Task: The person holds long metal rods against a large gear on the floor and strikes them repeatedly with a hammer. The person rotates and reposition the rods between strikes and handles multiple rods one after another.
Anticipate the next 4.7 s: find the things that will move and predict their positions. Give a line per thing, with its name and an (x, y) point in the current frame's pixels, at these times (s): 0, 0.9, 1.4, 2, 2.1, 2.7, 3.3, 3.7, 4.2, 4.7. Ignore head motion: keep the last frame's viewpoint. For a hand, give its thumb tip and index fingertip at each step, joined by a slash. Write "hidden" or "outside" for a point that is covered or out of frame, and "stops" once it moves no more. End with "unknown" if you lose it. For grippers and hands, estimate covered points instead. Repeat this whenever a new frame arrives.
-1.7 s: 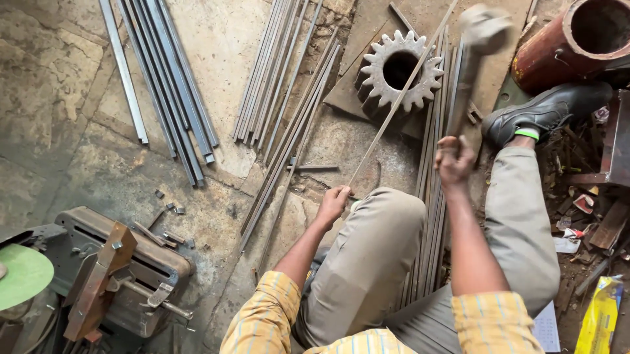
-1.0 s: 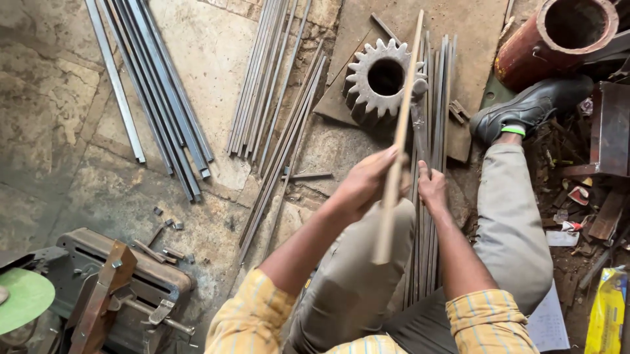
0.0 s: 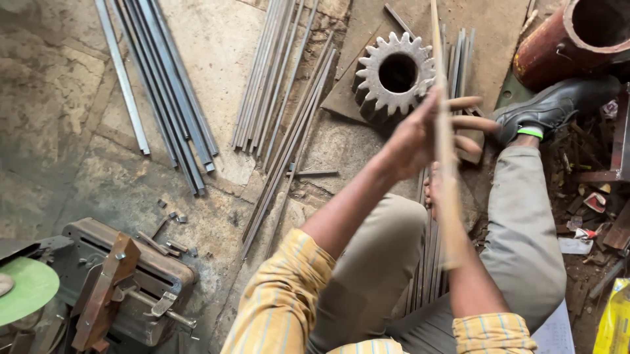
steel hammer: (426, 110) (431, 98) (519, 39) (449, 107) (440, 118) (424, 155) (435, 146) (496, 34) (478, 55) (415, 177)
long square metal rod: (442, 113) (379, 121) (343, 168) (308, 205) (307, 207) (329, 189) (330, 178) (325, 186) (328, 189) (326, 193)
left hand: (428, 100)/(462, 107) (333, 194)/(332, 200) (296, 242)/(291, 239) (278, 252)/(270, 249) (279, 257)/(271, 253) (331, 194)/(327, 190) (349, 153)/(349, 155) (351, 152)/(348, 158) (353, 155)/(349, 161) (352, 165)/(345, 159)
right hand: (436, 165)/(430, 174) (437, 141)/(429, 162) (493, 108)/(469, 125) (438, 155)/(434, 172) (432, 162)/(430, 177) (418, 185)/(423, 195) (435, 146)/(430, 154) (491, 45)/(480, 54) (474, 67)/(472, 77) (414, 194)/(412, 194)

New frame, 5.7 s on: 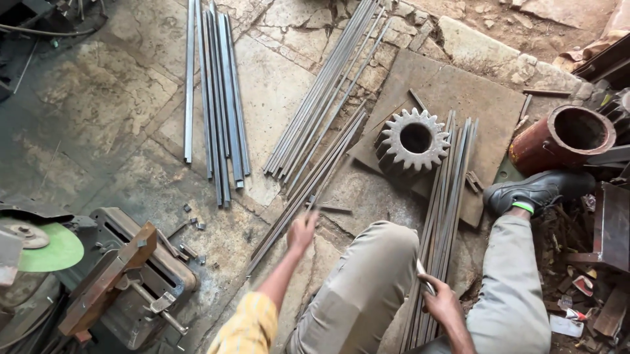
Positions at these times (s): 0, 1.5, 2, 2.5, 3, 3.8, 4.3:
long square metal rod: hidden hidden (457, 237) (451, 231) (476, 179) (492, 149) (504, 125)
left hand: (315, 212)/(309, 212) (420, 184)/(415, 171) (427, 196)/(424, 178) (433, 199)/(433, 180) (473, 226)/(454, 204) (496, 191)/(524, 189) (512, 152)/(527, 181)
right hand: (425, 293)/(421, 274) (419, 261)/(423, 253) (448, 263)/(449, 268) (445, 248)/(440, 253) (477, 195)/(462, 194) (393, 268)/(398, 264) (383, 283)/(391, 276)

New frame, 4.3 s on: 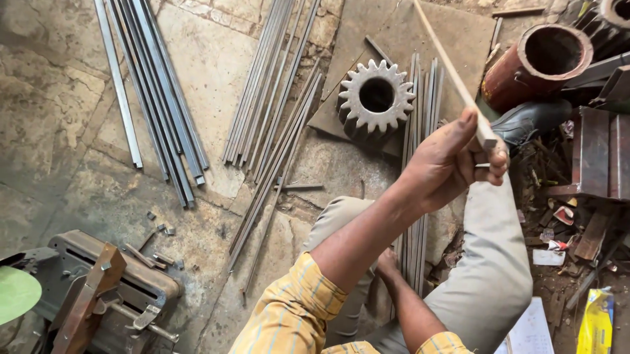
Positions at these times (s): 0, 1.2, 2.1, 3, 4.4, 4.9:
steel hammer: (375, 285) (418, 137) (409, 127) (410, 145) (465, 125) (411, 147)
long square metal rod: (455, 77) (384, 118) (386, 116) (460, 118) (387, 109) (388, 112)
left hand: (461, 114)/(481, 146) (356, 166)/(357, 165) (333, 204)/(337, 205) (461, 125)/(479, 143) (330, 192)/(331, 202) (328, 196)/(332, 207)
right hand: (364, 249)/(372, 239) (432, 158)/(434, 143) (417, 148)/(413, 151) (416, 183)/(413, 176) (458, 181)/(436, 186) (417, 178)/(412, 201)

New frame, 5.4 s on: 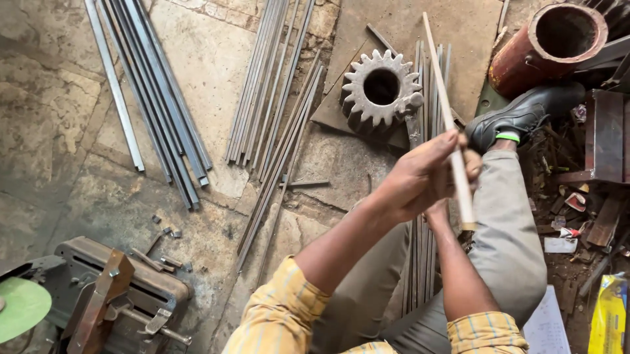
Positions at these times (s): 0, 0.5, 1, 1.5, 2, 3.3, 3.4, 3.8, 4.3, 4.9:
steel hammer: (415, 138) (413, 131) (423, 163) (416, 154) (468, 111) (430, 113) (429, 126) (415, 186) (410, 185) (409, 193)
long square metal rod: (448, 118) (470, 102) (414, 126) (388, 100) (364, 135) (331, 175) (329, 177) (298, 165) outside (433, 122)
left hand: (448, 131)/(464, 145) (465, 99)/(481, 126) (411, 78)/(432, 86) (353, 149)/(353, 162) (321, 183)/(317, 197) (293, 220)/(290, 236) (294, 221)/(291, 237) (308, 167)/(311, 180) outside (438, 139)/(444, 104)
right hand: (418, 181)/(421, 184) (412, 185)/(422, 176) (423, 179)/(418, 202) (423, 178)/(416, 201) (461, 159)/(450, 173) (434, 133)/(430, 159) (430, 143)/(425, 168) (418, 198)/(412, 220) (410, 199)/(411, 219) (409, 202)/(411, 223)

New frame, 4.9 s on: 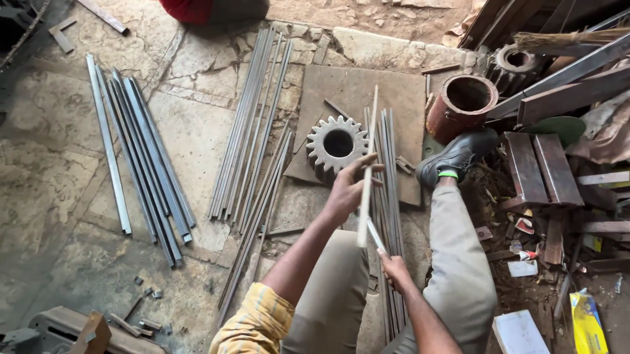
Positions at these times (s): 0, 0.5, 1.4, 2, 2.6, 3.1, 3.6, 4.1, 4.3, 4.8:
steel hammer: (377, 239) (379, 248) (367, 224) (376, 227) (403, 154) (382, 138) (380, 131) (388, 180) (378, 204) (377, 251)
long square metal rod: (369, 167) (395, 155) (399, 142) (359, 143) (311, 204) (292, 229) (290, 244) (285, 257) (295, 234) (355, 170)
left hand: (374, 179)/(376, 153) (396, 177)/(413, 169) (398, 144)/(418, 166) (363, 154)/(365, 160) (297, 227)/(295, 228) (275, 253)/(274, 252) (268, 269)/(269, 273) (262, 281)/(263, 293) (286, 246)/(288, 256) (346, 197)/(355, 188)
right hand: (378, 248)/(384, 268) (377, 249)/(382, 270) (382, 253)/(384, 272) (384, 252)/(386, 267) (400, 199)/(394, 206) (389, 176)/(387, 193) (389, 166)/(386, 184) (393, 199)/(390, 220) (387, 228)/(384, 248) (377, 256)/(378, 271)

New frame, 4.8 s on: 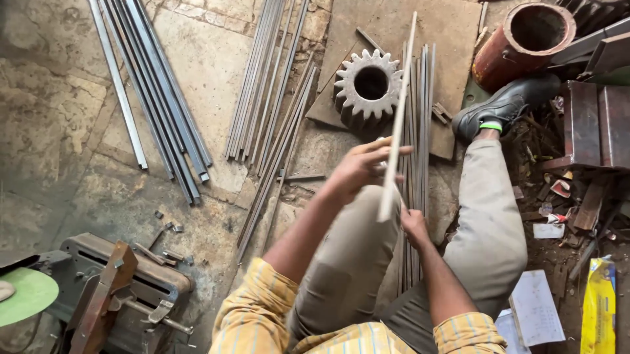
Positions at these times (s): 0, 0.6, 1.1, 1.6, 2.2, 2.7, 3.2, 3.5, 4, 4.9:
steel hammer: (402, 202) (387, 177) (382, 176) (392, 179) (444, 99) (432, 70) (415, 121) (409, 146) (398, 165) (397, 176)
long square metal rod: (400, 116) (459, 77) (451, 72) (371, 119) (357, 134) (336, 167) (320, 189) (349, 145) (445, 86) (437, 83)
left hand: (386, 147)/(396, 137) (470, 122)/(487, 148) (464, 100)/(482, 140) (358, 143)/(359, 153) (316, 197)/(317, 212) (302, 217)/(302, 228) (296, 228)/(297, 241) (339, 168)/(344, 169) (460, 143)/(492, 141) (456, 136)/(488, 156)
right hand: (401, 206)/(400, 221) (406, 203)/(399, 199) (405, 206)/(403, 209) (399, 209)/(399, 219) (437, 150)/(430, 164) (436, 118)/(426, 138) (419, 151)/(416, 173) (416, 168)/(417, 191) (411, 198)/(407, 214) (411, 196)/(408, 208)

